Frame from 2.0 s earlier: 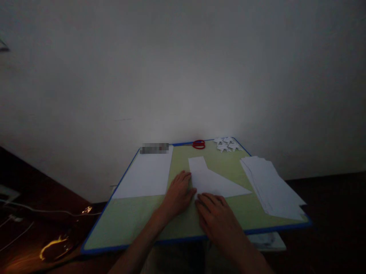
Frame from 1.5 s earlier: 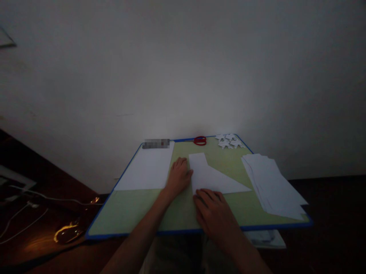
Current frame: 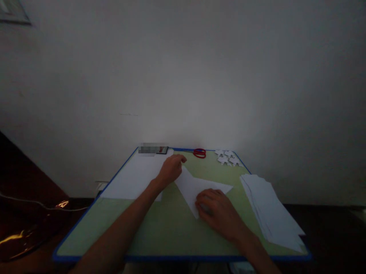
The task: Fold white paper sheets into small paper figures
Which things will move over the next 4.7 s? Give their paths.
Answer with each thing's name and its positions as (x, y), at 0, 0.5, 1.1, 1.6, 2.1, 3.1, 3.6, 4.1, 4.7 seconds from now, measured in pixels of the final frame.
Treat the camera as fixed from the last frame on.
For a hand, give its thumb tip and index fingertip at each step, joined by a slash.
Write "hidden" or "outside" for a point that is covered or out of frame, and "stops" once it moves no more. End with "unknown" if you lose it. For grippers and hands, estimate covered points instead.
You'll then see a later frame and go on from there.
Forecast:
folded white paper sheet: (196, 188) (204, 191) (201, 189) (201, 179) (189, 203) (197, 178) (189, 214) (190, 218) (189, 220)
left hand: (178, 163)/(186, 162) (182, 164)/(185, 164) (185, 158)/(181, 158) (168, 143)/(178, 154) (185, 178)/(186, 168) (179, 155)/(172, 149) (149, 136)/(164, 150) (196, 184)/(192, 182) (195, 173)/(193, 175)
right hand: (200, 206)/(195, 206) (198, 187)/(198, 167) (200, 176)/(197, 156) (219, 173)/(206, 173) (219, 199)/(205, 197) (209, 175)/(208, 159) (205, 182)/(196, 167) (202, 182)/(197, 167) (197, 172)/(196, 173)

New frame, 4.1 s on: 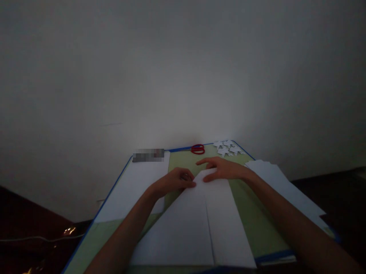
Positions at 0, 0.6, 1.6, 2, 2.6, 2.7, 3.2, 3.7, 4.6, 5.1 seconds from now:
folded white paper sheet: (198, 225) (197, 228) (197, 229) (196, 229) (195, 224) (194, 225) (196, 222) (198, 221) (204, 218) (204, 217)
left hand: (198, 186)/(194, 184) (195, 173)/(193, 176) (194, 174)/(194, 176) (193, 175)/(195, 177) (193, 173)/(194, 175) (193, 172)/(193, 175) (191, 171)/(192, 171) (193, 192)/(198, 181) (200, 198)/(200, 177) (200, 198)/(201, 176)
right hand: (204, 182)/(196, 166) (197, 171)/(196, 173) (198, 172)/(197, 174) (198, 173)/(197, 174) (196, 172)/(198, 173) (196, 171)/(197, 173) (199, 170)/(198, 170) (202, 193)/(197, 177) (205, 203)/(198, 178) (207, 205)/(199, 176)

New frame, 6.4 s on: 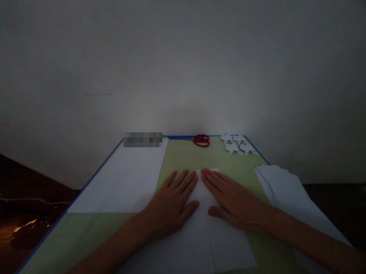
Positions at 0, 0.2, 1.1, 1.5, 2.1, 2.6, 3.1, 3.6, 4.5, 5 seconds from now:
folded white paper sheet: (197, 231) (197, 229) (197, 223) (196, 224) (196, 225) (194, 228) (186, 223) (185, 235) (186, 232) (184, 225)
left hand: (198, 205)/(200, 178) (198, 202)/(201, 177) (195, 198)/(203, 174) (195, 198)/(202, 175) (195, 198)/(202, 175) (195, 197)/(200, 173) (192, 167)/(192, 169) (191, 173)/(191, 175) (191, 169)/(191, 173) (187, 178)/(194, 173)
right hand: (207, 213)/(201, 178) (210, 204)/(199, 177) (213, 213)/(200, 176) (211, 214)/(200, 176) (212, 215)/(201, 177) (202, 180)/(200, 164) (194, 166)/(195, 165) (194, 174)/(194, 174) (194, 170)/(194, 171) (203, 161)/(195, 158)

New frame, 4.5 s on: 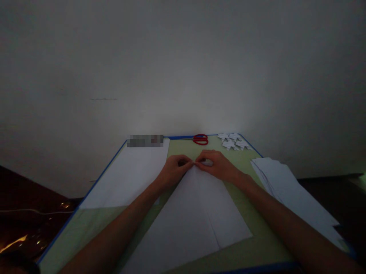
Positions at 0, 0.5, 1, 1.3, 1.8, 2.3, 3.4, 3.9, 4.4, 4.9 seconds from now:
folded white paper sheet: (192, 218) (190, 214) (192, 213) (195, 214) (197, 212) (199, 212) (199, 212) (198, 211) (201, 208) (201, 208)
left hand: (193, 163)/(193, 167) (190, 172)/(196, 168) (193, 185)/(198, 171) (193, 188)/(199, 170) (195, 193)/(202, 170) (196, 193)/(203, 171) (196, 195)/(202, 170) (195, 198)/(202, 174) (200, 210)/(203, 172) (201, 209)/(201, 170)
right hand: (196, 164)/(196, 165) (204, 156)/(197, 153) (208, 183)/(198, 170) (208, 189)/(197, 169) (210, 195)/(198, 168) unknown

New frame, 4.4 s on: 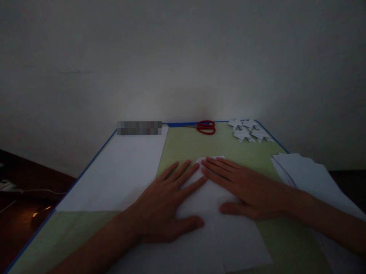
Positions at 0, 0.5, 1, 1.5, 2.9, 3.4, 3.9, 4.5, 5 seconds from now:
folded white paper sheet: (202, 225) (203, 225) (202, 227) (200, 222) (190, 232) (188, 233) (189, 230) (189, 232) (189, 228)
left hand: (201, 226)/(207, 175) (203, 226)/(204, 171) (202, 226)/(203, 171) (200, 225)/(203, 172) (199, 164)/(197, 165) (197, 162)/(196, 165) stops
right hand: (222, 214)/(203, 172) (221, 213)/(205, 169) (221, 213)/(206, 169) (216, 184)/(202, 160) (200, 164)/(200, 163) (201, 163)/(201, 163) (200, 162)/(200, 160) (198, 163)/(199, 164) (201, 162)/(198, 161)

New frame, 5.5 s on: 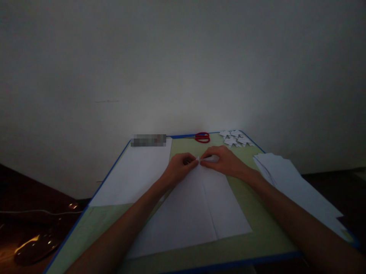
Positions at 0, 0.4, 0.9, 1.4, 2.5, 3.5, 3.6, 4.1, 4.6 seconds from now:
folded white paper sheet: (197, 209) (196, 211) (198, 208) (196, 205) (201, 206) (200, 205) (200, 206) (202, 206) (205, 205)
left hand: (199, 161)/(198, 165) (199, 163)/(198, 167) (197, 161)/(197, 164) (195, 179)/(199, 165) (199, 188)/(201, 167) (200, 188)/(201, 169) (200, 188)/(201, 171) (204, 203)/(207, 175) (206, 211)/(209, 180)
right hand: (201, 162)/(200, 162) (200, 165)/(201, 164) (201, 163)/(201, 163) (205, 173)/(197, 159) (208, 191)/(201, 165) (218, 189)/(207, 164) (221, 201)/(207, 172) (219, 208)/(206, 179) (218, 210)/(205, 182)

